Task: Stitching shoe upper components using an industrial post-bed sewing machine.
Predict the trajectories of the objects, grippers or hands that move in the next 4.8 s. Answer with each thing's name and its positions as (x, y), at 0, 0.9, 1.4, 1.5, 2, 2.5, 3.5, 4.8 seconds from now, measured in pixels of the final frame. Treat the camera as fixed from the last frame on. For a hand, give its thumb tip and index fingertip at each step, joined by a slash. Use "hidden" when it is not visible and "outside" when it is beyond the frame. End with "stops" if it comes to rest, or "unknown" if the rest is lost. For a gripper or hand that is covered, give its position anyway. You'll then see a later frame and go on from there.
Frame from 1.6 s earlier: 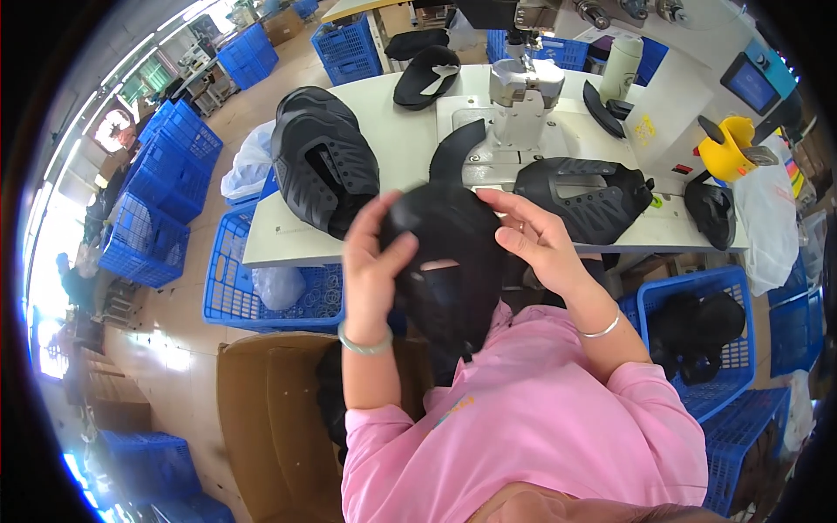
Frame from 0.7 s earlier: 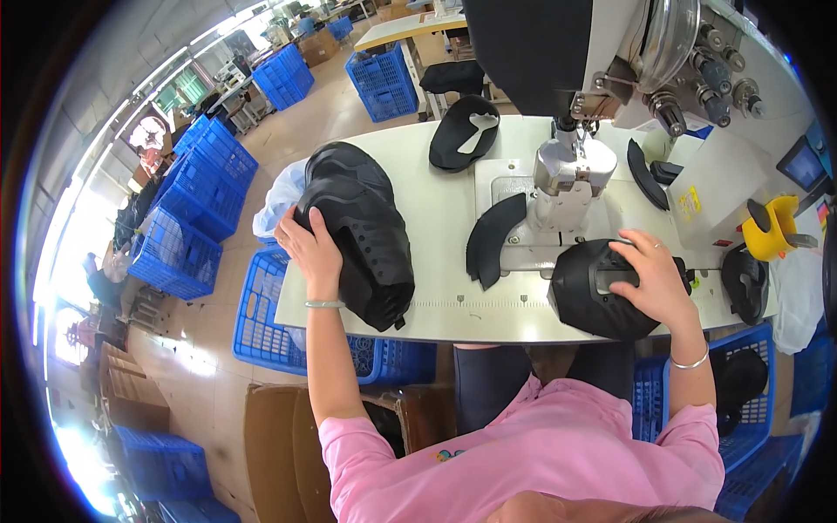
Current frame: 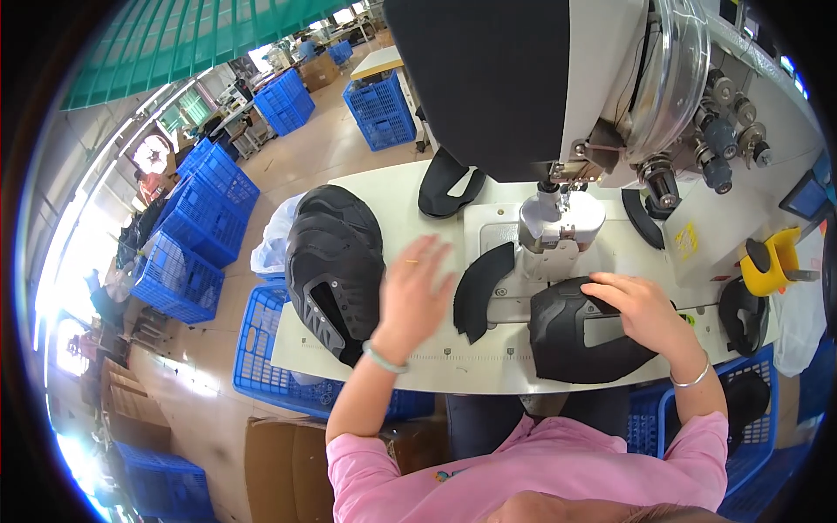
black shoe upper: (595, 329) (591, 262) (598, 259) (598, 258) (596, 259) (597, 254) (598, 252) (611, 237)
curved black toe cap strip: (477, 286) (521, 288) (521, 279) (521, 278) (519, 272) (519, 263) (518, 261) (519, 273)
left hand: (450, 278)/(448, 248) (526, 289)/(527, 228) (525, 279)/(544, 246) (526, 278)/(545, 245) (534, 263)/(549, 233) (533, 265)/(550, 233) (527, 264)/(544, 238) (530, 253)/(540, 231)
right hand: (620, 304)/(591, 287) (590, 271)/(580, 245) (600, 269)/(578, 242) (601, 269)/(577, 242) (610, 270)/(582, 234) (612, 268)/(579, 229) (595, 257)/(575, 231) (571, 265)/(568, 229)

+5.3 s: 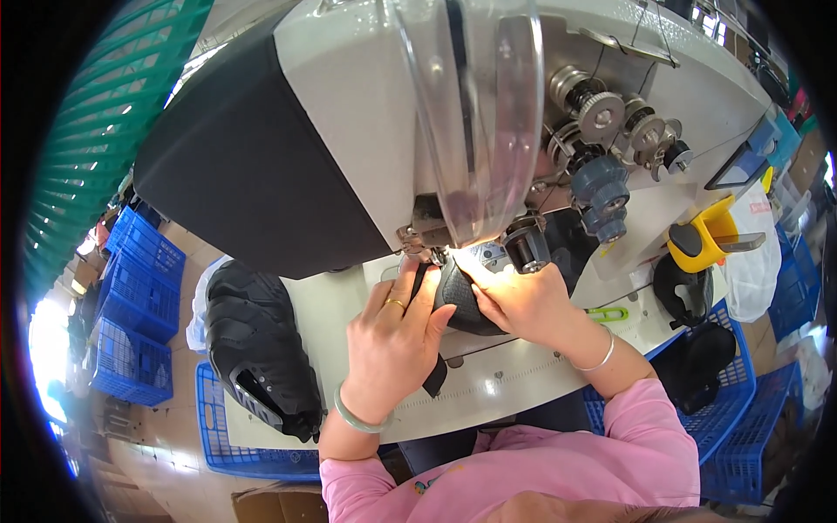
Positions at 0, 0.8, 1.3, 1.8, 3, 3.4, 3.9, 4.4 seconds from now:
black shoe upper: (504, 268) (496, 279) (496, 271) (496, 289) (497, 273) (499, 282) (500, 275) (503, 272)
curved black toe cap strip: (429, 322) (457, 333) (481, 327) (457, 283) (476, 305) (460, 277) (474, 302) (465, 303)
left hand: (435, 305)/(431, 273) (414, 327)/(442, 288) (426, 318)/(447, 282) (420, 297)/(427, 276) (430, 300)/(443, 276) (427, 296)/(429, 274) (430, 303)/(441, 281) (425, 303)/(438, 278)
right hand: (474, 294)/(470, 270) (489, 262)/(493, 259) (490, 284)/(486, 255) (486, 307)/(471, 292) (484, 296)/(468, 282) (481, 297)/(461, 287) (487, 302)/(470, 281) (484, 311)/(465, 286)

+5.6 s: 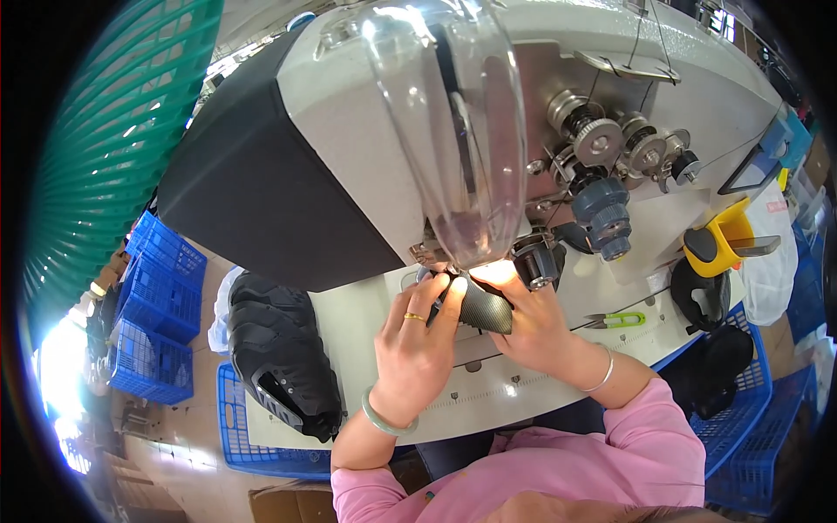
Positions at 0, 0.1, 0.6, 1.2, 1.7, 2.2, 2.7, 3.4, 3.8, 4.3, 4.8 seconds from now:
black shoe upper: (507, 280) (505, 281) (506, 294) (505, 290) (496, 305) (513, 305) (507, 296) (507, 295) (511, 294) (515, 286) (516, 279)
left hand: (444, 316)/(455, 289) (442, 313)/(453, 289) (451, 314)/(453, 293) (444, 320)/(455, 292) (442, 302)/(448, 283) (443, 314)/(455, 295) (443, 316)/(457, 297) (442, 297)/(446, 281) (442, 309)/(455, 289) (439, 312)/(456, 290) (435, 305)/(453, 283)
right hand: (487, 319)/(476, 298) (485, 320)/(474, 299) (481, 330)/(474, 307) (483, 327)/(474, 304) (468, 320)/(468, 298) (486, 335)/(473, 314) (500, 326)/(482, 305) (473, 323)/(467, 299) (483, 332)/(470, 308) (495, 327)/(481, 306) (487, 327)/(474, 302)

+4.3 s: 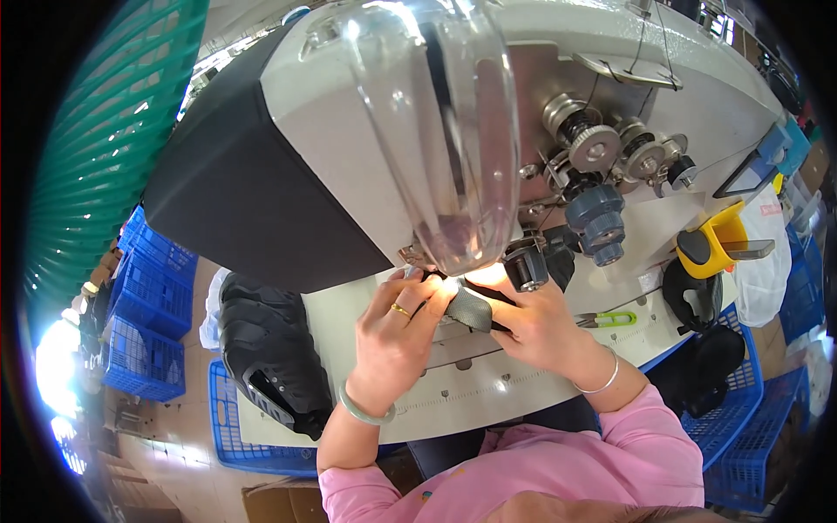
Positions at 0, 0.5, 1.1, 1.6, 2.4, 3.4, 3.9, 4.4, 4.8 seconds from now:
black shoe upper: (507, 285) (508, 278) (508, 278) (518, 282) (532, 266) (534, 270) (526, 279) stops
curved black toe cap strip: (466, 306) (464, 300) (463, 295) (459, 300) (463, 298) (457, 292) (455, 291) (454, 285) (443, 272)
left hand: (430, 310)/(447, 288) (426, 304)/(444, 282) (434, 302)/(444, 286) (428, 301)/(440, 288) (432, 311)/(445, 288) (429, 305)/(443, 283) (437, 310)/(444, 294) (432, 305)/(442, 285) (426, 295)/(427, 277)
right hand: (486, 325)/(473, 304) (478, 326)/(466, 300) (473, 321)/(472, 300) (472, 322)/(466, 298) (480, 323)/(467, 296) (473, 324)/(464, 297) (487, 302)/(478, 272) (482, 297)/(478, 267) (475, 302)/(468, 263)

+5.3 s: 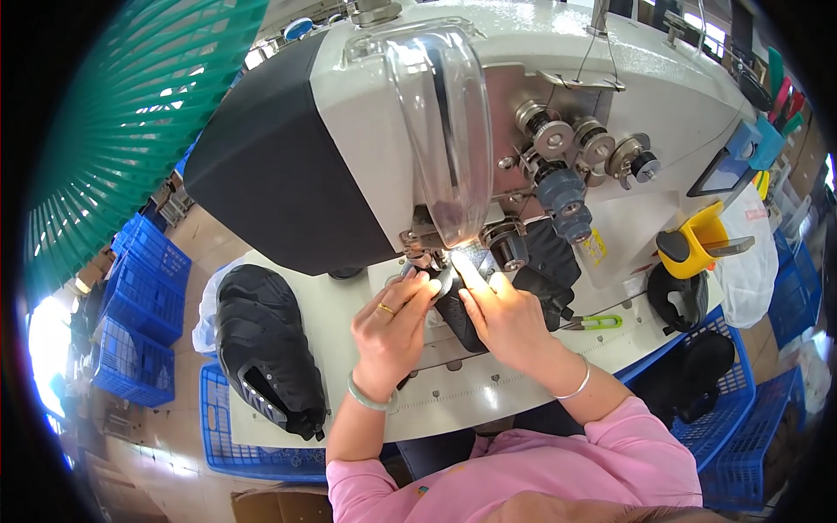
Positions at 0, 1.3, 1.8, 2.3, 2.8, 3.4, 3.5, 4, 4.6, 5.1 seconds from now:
black shoe upper: (518, 277) (515, 276) (508, 275) (502, 274) (476, 275) (424, 270) (422, 270) (417, 273) (320, 326) (461, 398)
left hand: (424, 301)/(431, 287) (420, 286)/(428, 276) (418, 288)/(427, 275) (426, 291)/(428, 275) (427, 292)/(430, 276) (399, 255)/(397, 262) (396, 255)/(394, 260) (393, 240)/(399, 223) (300, 287)/(287, 280) (425, 342)/(430, 362)
right hand: (463, 299)/(460, 261) (463, 290)/(463, 254) (464, 270)/(486, 256) (465, 260)/(472, 256) (460, 250)/(454, 228) (484, 286)/(463, 262) (482, 281)/(466, 262) (485, 273)/(477, 260) (451, 308)/(429, 286) (452, 332)/(460, 350)

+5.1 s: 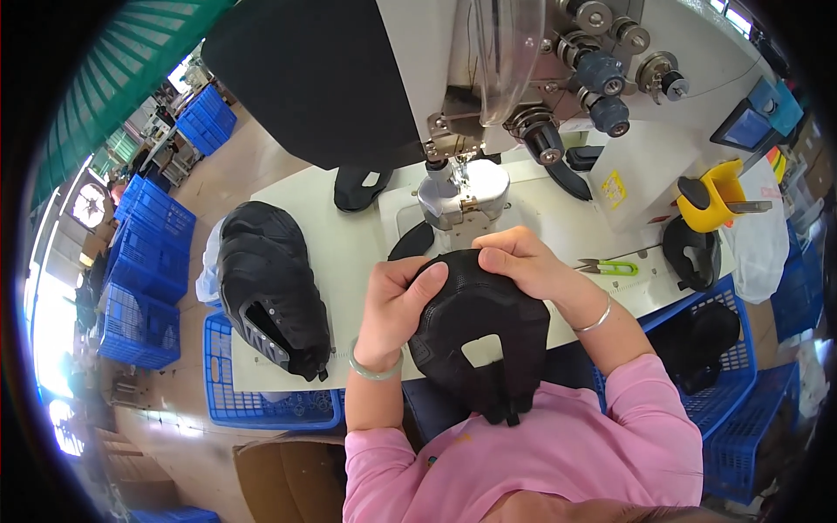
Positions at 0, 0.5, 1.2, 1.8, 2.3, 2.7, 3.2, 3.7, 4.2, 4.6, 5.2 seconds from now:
black shoe upper: (479, 329) (486, 329) (486, 329) (605, 32) (595, 33) (595, 32) (733, 131) (523, 401) (491, 443) (490, 439) (486, 436)
left hand: (443, 264)/(446, 289) (464, 286)/(467, 283) (462, 292)/(465, 284) unknown

